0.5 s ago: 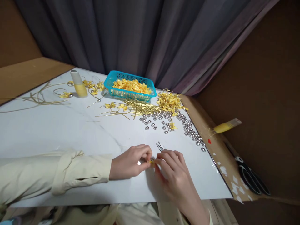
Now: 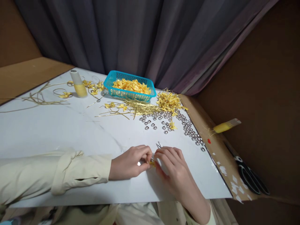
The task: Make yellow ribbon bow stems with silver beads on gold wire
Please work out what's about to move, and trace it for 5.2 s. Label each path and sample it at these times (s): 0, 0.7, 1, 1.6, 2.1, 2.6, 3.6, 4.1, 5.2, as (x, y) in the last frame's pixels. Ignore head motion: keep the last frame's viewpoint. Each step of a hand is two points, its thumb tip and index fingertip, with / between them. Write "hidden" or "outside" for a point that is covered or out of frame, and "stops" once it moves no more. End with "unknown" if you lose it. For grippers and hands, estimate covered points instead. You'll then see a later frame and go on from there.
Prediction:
right hand: (160, 160)/(153, 160) (162, 163)/(153, 164) (161, 164)/(155, 162) (158, 165)/(157, 166) (159, 163)/(159, 162) (158, 163)/(158, 165) (158, 164)/(155, 165) (158, 161)/(153, 162) (158, 164)/(154, 167)

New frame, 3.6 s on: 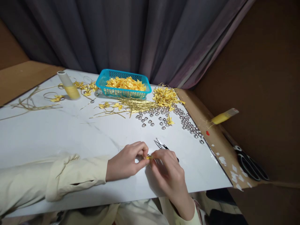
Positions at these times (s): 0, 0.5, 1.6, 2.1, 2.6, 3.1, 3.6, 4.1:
yellow ribbon bow with silver bead and gold wire: (149, 157) (149, 159) (150, 160) (150, 163) (151, 165) (152, 165) (151, 159) (150, 156)
left hand: (147, 159)/(145, 159) (148, 160)/(145, 160) (148, 161)/(145, 161) (149, 165)/(146, 164) (151, 167)/(147, 166) (152, 167)/(148, 166) (149, 161)/(146, 160) (147, 157)/(144, 159)
right hand: (156, 160)/(152, 162) (155, 158)/(151, 159) (156, 161)/(152, 164) (156, 161)/(152, 169) (156, 167)/(152, 169) (156, 165)/(153, 168) (157, 164)/(156, 167) (152, 164)/(156, 166)

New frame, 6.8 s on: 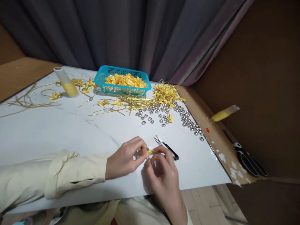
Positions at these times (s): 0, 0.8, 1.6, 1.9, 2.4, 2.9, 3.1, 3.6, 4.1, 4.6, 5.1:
yellow ribbon bow with silver bead and gold wire: (150, 152) (149, 153) (149, 153) (149, 153) (150, 153) (149, 153) (149, 153) (149, 154) (150, 156) (149, 156) (149, 159)
left hand: (146, 153)/(143, 156) (148, 153)/(144, 156) (146, 153)/(144, 156) (147, 154)/(143, 157) (147, 154)/(143, 159) (146, 154)/(143, 160) (146, 154)/(143, 159) (146, 156)/(144, 160) (146, 157)/(145, 161) (143, 158)/(144, 161) (144, 160)/(144, 163)
right hand: (153, 161)/(151, 163) (155, 160)/(152, 161) (154, 158)/(152, 162) (154, 158)/(153, 158) (155, 160)/(150, 163) (153, 161)/(147, 161) (155, 159)/(149, 158) (158, 157)/(151, 156) (156, 156)/(151, 156) (155, 158)/(150, 162) (154, 159)/(155, 164)

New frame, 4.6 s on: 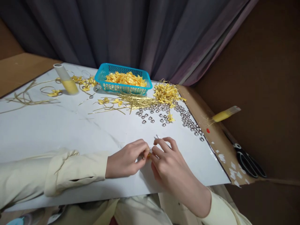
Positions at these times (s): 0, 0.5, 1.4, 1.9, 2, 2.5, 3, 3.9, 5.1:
yellow ribbon bow with silver bead and gold wire: (149, 156) (150, 159) (149, 155) (148, 154) (149, 154) (149, 154) (150, 148) stops
left hand: (143, 157)/(144, 160) (145, 160)/(145, 162) (145, 155)/(143, 157) (147, 155)/(143, 157) (147, 155)/(143, 157) (148, 154)/(144, 157) (148, 149)/(140, 150) (148, 147)/(139, 149) (147, 150)/(142, 156)
right hand: (155, 158)/(150, 162) (155, 159)/(155, 164) (155, 154)/(151, 157) (162, 154)/(156, 149) (168, 153)/(168, 152) (171, 163)/(167, 152) (149, 162)/(153, 165) (147, 156)/(139, 155) (153, 150)/(153, 154)

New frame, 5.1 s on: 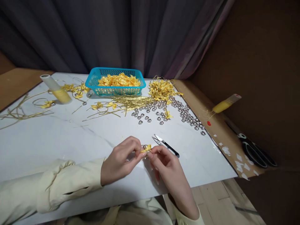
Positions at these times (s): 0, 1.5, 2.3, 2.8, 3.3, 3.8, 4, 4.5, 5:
yellow ribbon bow with silver bead and gold wire: (146, 149) (143, 151) (144, 156) (145, 158) (146, 158) (146, 157) (145, 157) (145, 159) (144, 160)
left hand: (143, 152)/(137, 159) (137, 155)/(136, 165) (138, 159)/(139, 167) (137, 161)/(139, 168) (138, 161)/(136, 170) (138, 161)/(139, 168) (138, 161)/(141, 167) (138, 162)/(139, 170) (138, 162)/(139, 170)
right hand: (148, 152)/(150, 156) (151, 155)/(146, 157) (148, 154)/(150, 162) (148, 157)/(151, 165) (150, 157)/(151, 164) (150, 156)/(151, 163) (149, 156)/(151, 163) (149, 157)/(151, 163) (148, 159)/(150, 166)

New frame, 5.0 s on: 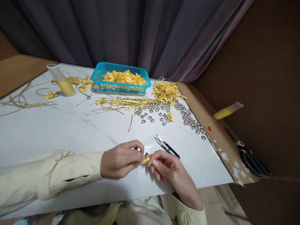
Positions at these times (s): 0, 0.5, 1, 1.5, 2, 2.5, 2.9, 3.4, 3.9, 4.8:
yellow ribbon bow with silver bead and gold wire: (147, 159) (146, 153) (147, 153) (147, 154) (147, 156) (147, 158) stops
right hand: (151, 159)/(151, 165) (147, 161)/(150, 170) (147, 158)/(149, 166) (152, 157)/(151, 165) (157, 159)/(154, 164) (157, 163)/(152, 163) (156, 160)/(156, 165) (156, 162)/(152, 165) (156, 162)/(153, 165) (150, 163)/(153, 168)

